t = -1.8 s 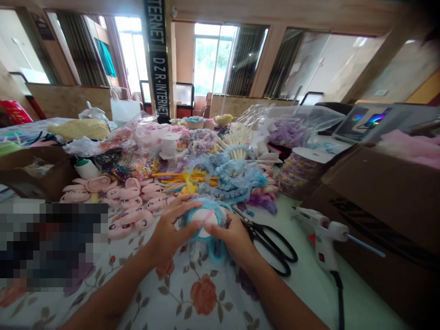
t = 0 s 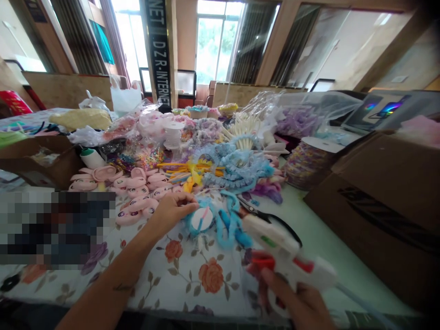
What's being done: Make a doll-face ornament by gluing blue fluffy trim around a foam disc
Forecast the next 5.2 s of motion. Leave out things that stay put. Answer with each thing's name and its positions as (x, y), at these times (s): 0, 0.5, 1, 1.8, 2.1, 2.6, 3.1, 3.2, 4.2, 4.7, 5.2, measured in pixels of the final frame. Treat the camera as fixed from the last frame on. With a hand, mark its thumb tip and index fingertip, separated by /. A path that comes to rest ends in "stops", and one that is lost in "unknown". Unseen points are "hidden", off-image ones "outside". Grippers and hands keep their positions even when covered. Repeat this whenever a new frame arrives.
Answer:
white hot glue gun: (289, 255) (241, 246) (237, 245) (240, 244) (242, 243) (238, 244) (236, 246) (237, 246) (235, 256) (337, 216) (333, 212)
right hand: (265, 261)/(259, 258) (223, 254)/(226, 279) (220, 257)/(223, 273) (223, 253)/(225, 265) (224, 252)/(228, 273) (221, 255)/(224, 275) (221, 257)/(223, 279) (221, 257)/(223, 278) (233, 263)/(227, 254) (320, 222)/(320, 228) (317, 219)/(315, 219)

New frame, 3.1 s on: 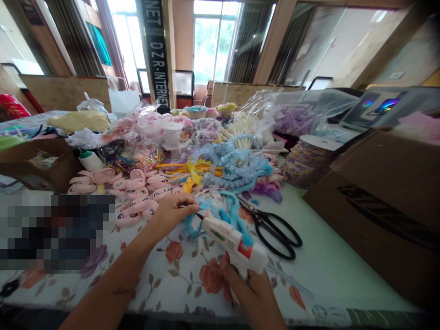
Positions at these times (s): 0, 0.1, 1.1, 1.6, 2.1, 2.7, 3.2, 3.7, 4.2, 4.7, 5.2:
white foam disc ornament with blue frill: (197, 220) (197, 220) (202, 222) (201, 219) (202, 213) (206, 207) (209, 206) (213, 201) (217, 199) (213, 202) (212, 203)
white hot glue gun: (236, 246) (237, 246) (234, 256) (333, 214) (328, 210) stops
blue fluffy trim strand: (234, 214) (234, 214) (234, 214) (234, 214) (234, 214) (224, 236) stops
left hand: (200, 206)/(198, 210) (200, 206)/(198, 210) (201, 207)/(199, 211) (198, 204)/(195, 206) (196, 198)/(195, 201) (195, 193)/(198, 192) (195, 198)/(203, 193) (200, 199)/(205, 192) (204, 203)/(206, 191) (204, 204)/(206, 189) (209, 211)/(209, 191)
right hand: (221, 257)/(224, 279) (221, 257)/(224, 279) (233, 263)/(227, 254) (320, 219)/(319, 226) (317, 217)/(314, 217) (208, 207)/(205, 201) (212, 204)/(211, 198) (215, 200)/(215, 194) (218, 197)/(219, 192) (213, 202)/(213, 194) (212, 203)/(213, 198)

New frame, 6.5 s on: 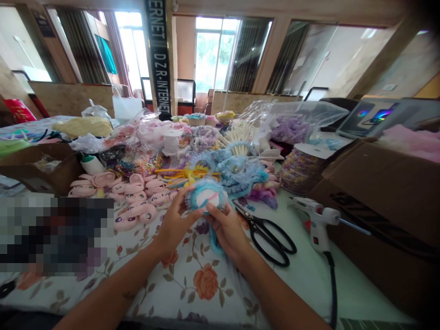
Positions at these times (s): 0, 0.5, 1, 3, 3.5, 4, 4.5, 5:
white foam disc ornament with blue frill: (207, 197) (203, 215) (202, 216) (194, 213) (193, 215) (192, 216) (196, 215) (197, 216)
white hot glue gun: (318, 216) (318, 216) (318, 216) (320, 216) (304, 242) (226, 246) (232, 245) (229, 245)
blue fluffy trim strand: (214, 240) (218, 241) (215, 241) (229, 219) stops
left hand: (201, 207)/(194, 188) (199, 208)/(194, 194) (197, 206)/(195, 206) (188, 201)/(187, 203) (188, 202)/(187, 207) (190, 204)/(189, 209) (191, 207)/(195, 209) (192, 207)/(196, 208)
right hand: (209, 203)/(213, 192) (204, 210)/(210, 196) (202, 213)/(208, 197) (310, 231)/(319, 233) (274, 253)/(268, 243) (213, 260)/(211, 257) (216, 261)/(224, 280) (215, 259)/(218, 273)

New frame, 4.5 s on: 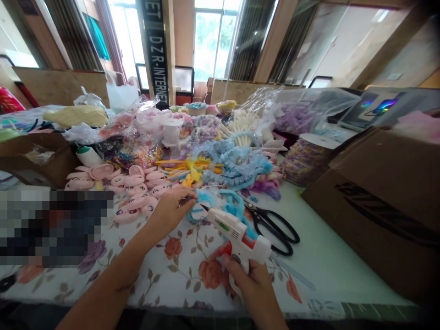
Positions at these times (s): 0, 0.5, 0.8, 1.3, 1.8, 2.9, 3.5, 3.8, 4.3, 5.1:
white hot glue gun: (241, 237) (237, 237) (236, 238) (239, 239) (236, 239) (242, 238) (328, 206) (324, 201) (328, 205) (328, 205)
blue fluffy trim strand: (236, 207) (236, 207) (236, 207) (236, 207) (236, 207) (236, 207) (236, 207) (236, 207) (236, 207) (236, 197)
left hand: (194, 199)/(198, 201) (196, 200)/(200, 200) (197, 200)/(201, 201) (197, 200)/(200, 201) (196, 200)/(200, 200) (196, 198)/(199, 199) (195, 194)/(192, 191) (195, 195)/(193, 191) (194, 191)/(195, 188) (198, 195)/(196, 196)
right hand: (222, 252)/(230, 271) (221, 250)/(223, 263) (221, 250)/(220, 263) (222, 248)/(224, 265) (221, 251)/(222, 267) (221, 249)/(220, 254) (313, 214)/(313, 221) (312, 216)/(312, 217) (208, 204)/(206, 191) (208, 204)/(210, 200)

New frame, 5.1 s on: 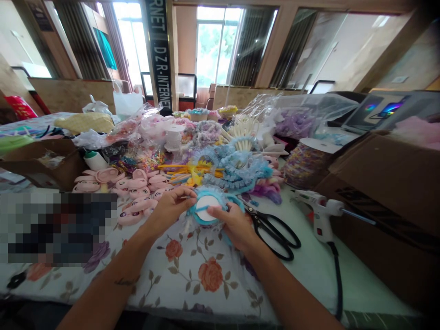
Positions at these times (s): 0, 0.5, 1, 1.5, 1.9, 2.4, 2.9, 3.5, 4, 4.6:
white foam disc ornament with blue frill: (208, 208) (207, 208) (207, 208) (206, 209) (206, 210) (205, 209) (205, 212) (204, 214) (204, 214) (203, 218)
left hand: (198, 199)/(196, 199) (195, 201)/(194, 203) (195, 201)/(196, 201) (195, 199)/(195, 203) (195, 201)/(194, 205) (193, 194)/(193, 197) (196, 200)/(194, 205) (197, 197)/(194, 203) (197, 197)/(195, 205) (197, 203)/(194, 208)
right hand: (207, 207)/(210, 203) (206, 208)/(210, 205) (206, 208)/(209, 207) (204, 209)/(209, 208) (205, 210)/(208, 207) (204, 209)/(207, 206) (204, 212)/(210, 210) (202, 214)/(202, 207) (203, 215)/(205, 211) (202, 219)/(202, 212)

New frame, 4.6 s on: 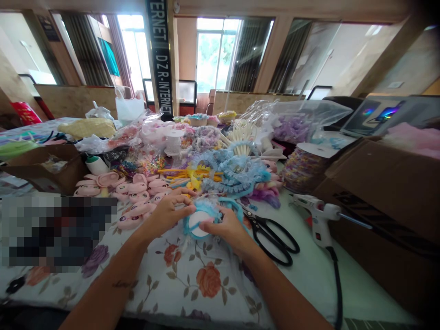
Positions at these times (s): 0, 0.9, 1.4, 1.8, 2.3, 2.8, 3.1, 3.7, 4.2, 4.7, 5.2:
white foam disc ornament with blue frill: (201, 222) (209, 207) (209, 209) (209, 207) (209, 208) (209, 206) (210, 206) (210, 206) (208, 210) (207, 210) (205, 211)
blue fluffy trim strand: (235, 206) (223, 203) (224, 204) (225, 202) (225, 204) (224, 201) (225, 201) (226, 201) (224, 203) (223, 203) (238, 210)
left hand: (196, 206)/(192, 212) (196, 202)/(194, 204) (196, 204)/(194, 207) (193, 198)/(192, 201) (196, 202)/(195, 205) (193, 198)/(194, 198) (196, 201)/(196, 203) (196, 200)/(196, 203) (197, 200)/(196, 204) (194, 197)/(194, 200) (193, 196)/(193, 201)
right hand: (200, 222)/(201, 215) (207, 207)/(210, 204) (207, 209)/(210, 206) (209, 207)/(212, 205) (207, 208)/(211, 204) (207, 206)/(212, 204) (208, 206)/(211, 201) (209, 207)/(212, 203) (206, 210)/(209, 205) (205, 210)/(207, 203) (203, 212)/(206, 203)

